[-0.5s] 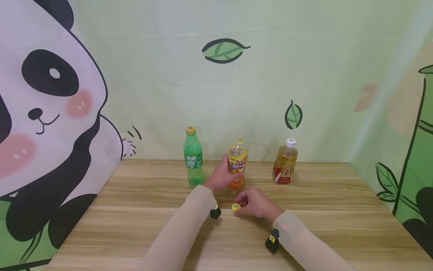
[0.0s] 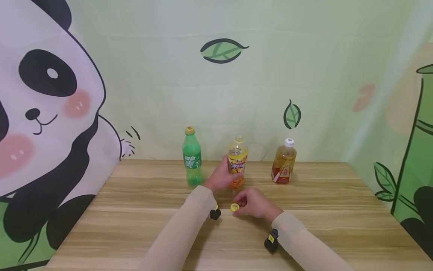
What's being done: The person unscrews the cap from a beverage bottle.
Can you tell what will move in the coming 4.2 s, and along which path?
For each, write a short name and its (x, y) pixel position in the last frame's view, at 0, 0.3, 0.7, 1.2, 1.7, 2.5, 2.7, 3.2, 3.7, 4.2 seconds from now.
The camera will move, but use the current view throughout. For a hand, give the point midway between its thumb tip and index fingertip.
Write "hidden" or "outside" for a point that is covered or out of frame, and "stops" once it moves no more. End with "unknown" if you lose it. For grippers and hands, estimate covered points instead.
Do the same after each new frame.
left hand: (235, 162) (232, 158) (228, 154) (236, 156) (259, 169) (272, 168) (273, 166) (275, 164) (273, 163) (275, 166)
right hand: (230, 204) (230, 202) (234, 198) (245, 181) (265, 165) (281, 139) (280, 138) (279, 140) stops

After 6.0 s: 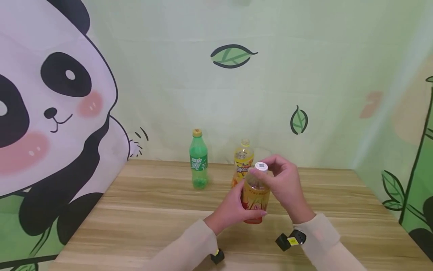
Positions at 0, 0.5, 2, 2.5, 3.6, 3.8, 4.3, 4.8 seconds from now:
amber tea bottle with red and gold label: (256, 196) (249, 205) (246, 210) (246, 209) (245, 205) stops
white bottle cap: (261, 167) (255, 174) (251, 179) (251, 178) (248, 175) stops
left hand: (257, 190) (252, 196) (250, 201) (249, 199) stops
right hand: (250, 165) (244, 171) (240, 178) (240, 177) (238, 171) stops

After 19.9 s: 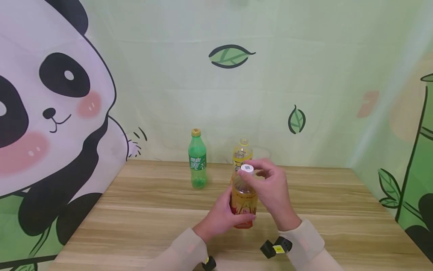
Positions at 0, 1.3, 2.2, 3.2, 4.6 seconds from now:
amber tea bottle with red and gold label: hidden (244, 200) (244, 199) (270, 178) (277, 172)
white bottle cap: (247, 169) (247, 167) (250, 165) (283, 191) (276, 211)
right hand: (237, 165) (238, 165) (243, 163) (273, 188) (269, 207)

